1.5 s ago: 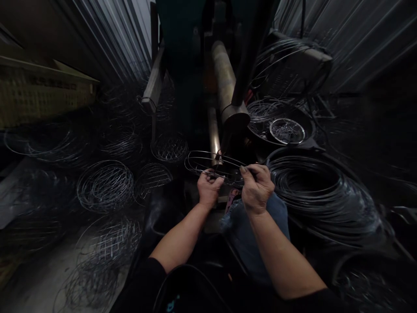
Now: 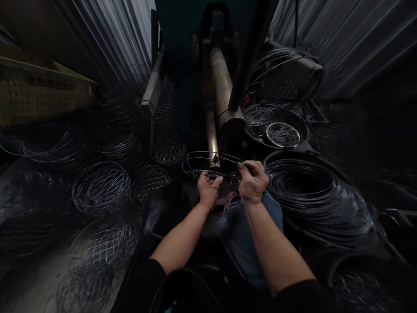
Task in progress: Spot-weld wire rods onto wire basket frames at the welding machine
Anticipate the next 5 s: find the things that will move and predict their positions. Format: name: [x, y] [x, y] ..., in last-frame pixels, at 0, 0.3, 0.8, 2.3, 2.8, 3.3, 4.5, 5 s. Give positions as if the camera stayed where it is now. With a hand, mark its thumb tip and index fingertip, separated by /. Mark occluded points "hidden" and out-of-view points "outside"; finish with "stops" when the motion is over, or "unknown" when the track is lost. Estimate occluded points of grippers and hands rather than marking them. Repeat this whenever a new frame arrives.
round wire basket frame: [214, 170] [214, 169] [214, 169] [214, 169] [217, 171] [222, 176] [217, 170] [221, 173]
left hand: [223, 177]/[214, 174] [222, 176]/[213, 173] [222, 175]/[213, 171] [214, 174]/[211, 171] [217, 174]/[214, 172] [219, 180]/[217, 182] [212, 170]/[212, 176] [216, 186]/[211, 171]
right hand: [239, 163]/[240, 166] [238, 163]/[240, 166] [238, 163]/[240, 165] [229, 167]/[227, 171] [230, 165]/[227, 170] [244, 194]/[241, 191] [230, 169]/[225, 172] [239, 196]/[241, 188]

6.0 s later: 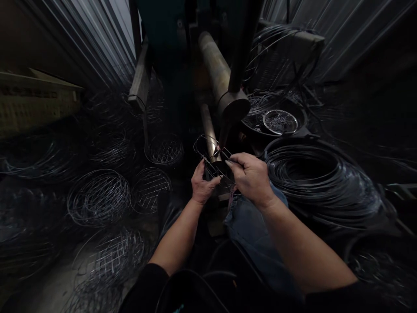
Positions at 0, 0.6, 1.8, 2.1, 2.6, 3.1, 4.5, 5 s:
round wire basket frame: [216, 160] [220, 166] [217, 162] [219, 163] [225, 169] [220, 169] [219, 171] [216, 162]
left hand: [221, 176]/[206, 158] [224, 180]/[208, 162] [221, 172]/[213, 162] [222, 172]/[214, 161] [224, 177]/[217, 166] [217, 171]/[214, 171] [211, 168]/[216, 175] [207, 162]/[217, 169]
right hand: [232, 162]/[228, 166] [244, 184]/[240, 183] [231, 157]/[227, 162] [229, 157]/[227, 163] [245, 187]/[247, 173] [240, 172]/[235, 173] [243, 177]/[237, 178] [234, 160]/[230, 165]

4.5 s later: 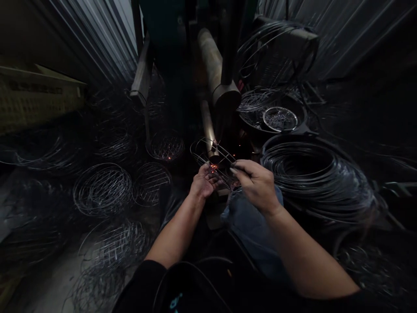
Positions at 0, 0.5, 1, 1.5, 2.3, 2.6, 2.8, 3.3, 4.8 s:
round wire basket frame: [215, 164] [212, 156] [214, 158] [221, 161] [226, 169] [222, 163] [217, 158] [216, 155] [213, 157]
left hand: [208, 162]/[213, 168] [205, 156]/[214, 163] [207, 162]/[207, 161] [223, 171]/[210, 155] [222, 178]/[207, 158] [221, 174]/[207, 156] [219, 172]/[205, 154] [217, 168]/[203, 151] [214, 164]/[205, 158]
right hand: [236, 169]/[230, 170] [228, 153]/[224, 158] [230, 155]/[226, 156] [249, 177]/[249, 170] [239, 169]/[242, 168] [239, 167]/[238, 170] [235, 167]/[232, 170] [232, 165]/[230, 167] [223, 150]/[224, 147]

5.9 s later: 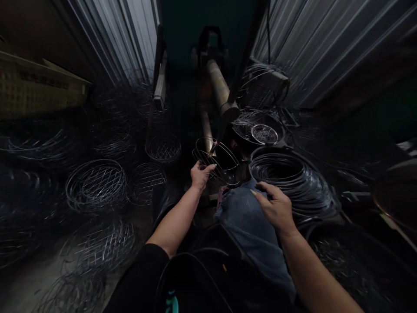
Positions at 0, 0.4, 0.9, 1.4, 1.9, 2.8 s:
round wire basket frame: [217, 161] [217, 162] [219, 176] [259, 176] [373, 210] outside
left hand: [215, 165]/[207, 162] [216, 165]/[209, 162] [226, 185]/[214, 178] [267, 189]/[255, 182] [375, 210]/[357, 210] outside
right hand: [255, 191]/[255, 186] [278, 214]/[279, 208] [345, 256]/[343, 250] [396, 312]/[406, 312] [333, 297]/[334, 279] [329, 292]/[318, 286]

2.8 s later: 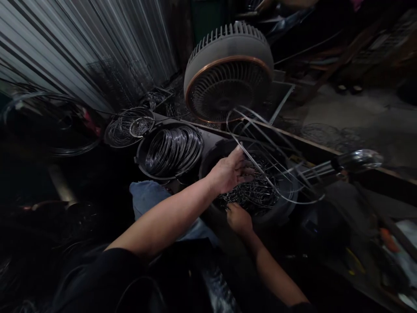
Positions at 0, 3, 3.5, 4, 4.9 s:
round wire basket frame: [274, 156] hidden hidden hidden [233, 186]
round wire basket frame: hidden [62, 291] outside outside outside
left hand: [242, 150]/[248, 160] [46, 301]/[45, 297] outside outside unknown

